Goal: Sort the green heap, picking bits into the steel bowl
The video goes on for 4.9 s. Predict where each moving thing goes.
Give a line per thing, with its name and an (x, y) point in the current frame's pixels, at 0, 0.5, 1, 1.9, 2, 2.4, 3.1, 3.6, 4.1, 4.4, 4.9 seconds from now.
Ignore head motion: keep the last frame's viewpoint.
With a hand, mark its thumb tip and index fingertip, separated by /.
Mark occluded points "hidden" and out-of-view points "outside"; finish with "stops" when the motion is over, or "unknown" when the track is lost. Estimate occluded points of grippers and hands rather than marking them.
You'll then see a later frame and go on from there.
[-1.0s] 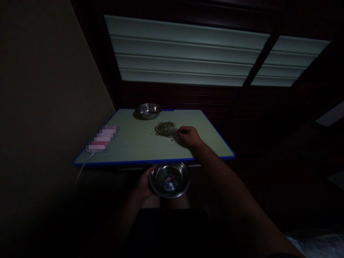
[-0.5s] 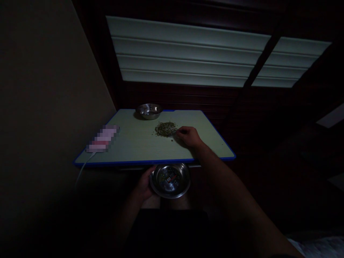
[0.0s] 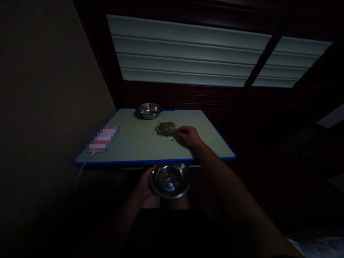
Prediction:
clear plastic scraper: (173, 132) (173, 132) (172, 133) (171, 133) (170, 133) (171, 134) (172, 135) (171, 138) (167, 145) (166, 148) (166, 153)
right hand: (177, 133)/(175, 133) (176, 133)/(175, 134) (175, 134)/(174, 133) (174, 135)/(173, 134) (174, 135)/(172, 134) (174, 136)/(171, 135) (177, 134)/(175, 134) (177, 137)/(174, 133) (170, 144)/(167, 140) (170, 148)/(167, 144) (170, 152)/(167, 149)

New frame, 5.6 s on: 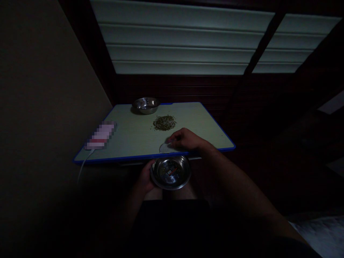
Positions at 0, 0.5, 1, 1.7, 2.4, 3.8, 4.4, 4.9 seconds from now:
clear plastic scraper: (166, 147) (166, 145) (176, 122) stops
right hand: (170, 146)/(166, 143) (171, 144)/(168, 141) (182, 123)/(180, 123) stops

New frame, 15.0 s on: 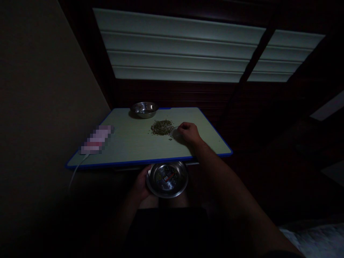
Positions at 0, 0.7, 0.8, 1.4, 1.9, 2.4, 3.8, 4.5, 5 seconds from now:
steel bowl: (167, 179) (167, 179) (167, 179) (168, 179) (168, 179) (168, 179) (169, 177) (175, 177) (176, 180)
clear plastic scraper: (174, 130) (172, 132) (172, 132) (170, 135) (167, 140) (166, 146) (164, 152) (165, 151) (172, 142)
left hand: (153, 166)/(157, 165) (153, 167)/(158, 165) (154, 166)/(158, 165) (154, 167)/(157, 166) (153, 166)/(157, 166) (154, 166)/(158, 166) (154, 165)/(159, 165) (159, 167)/(162, 167) (161, 169)/(164, 169)
right hand: (179, 130)/(177, 131) (176, 131)/(175, 132) (176, 130)/(175, 131) (175, 134)/(173, 131) (171, 141)/(170, 137) (169, 146)/(167, 142) (168, 153)/(168, 149) (171, 152)/(171, 148) (177, 142)/(179, 140)

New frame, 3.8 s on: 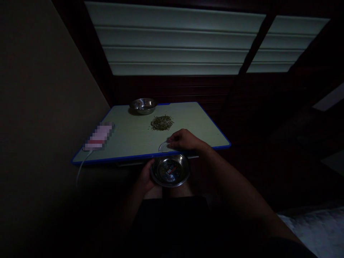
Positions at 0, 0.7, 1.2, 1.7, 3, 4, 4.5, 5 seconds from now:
clear plastic scraper: (164, 147) (166, 145) (172, 137) (176, 130) (174, 125) stops
left hand: (156, 160)/(161, 159) (161, 161)/(163, 161) (163, 163)/(165, 163) unknown
right hand: (169, 147)/(168, 144) (171, 146)/(171, 143) (177, 136)/(179, 134) (176, 129)/(180, 128) (178, 125)/(176, 124) stops

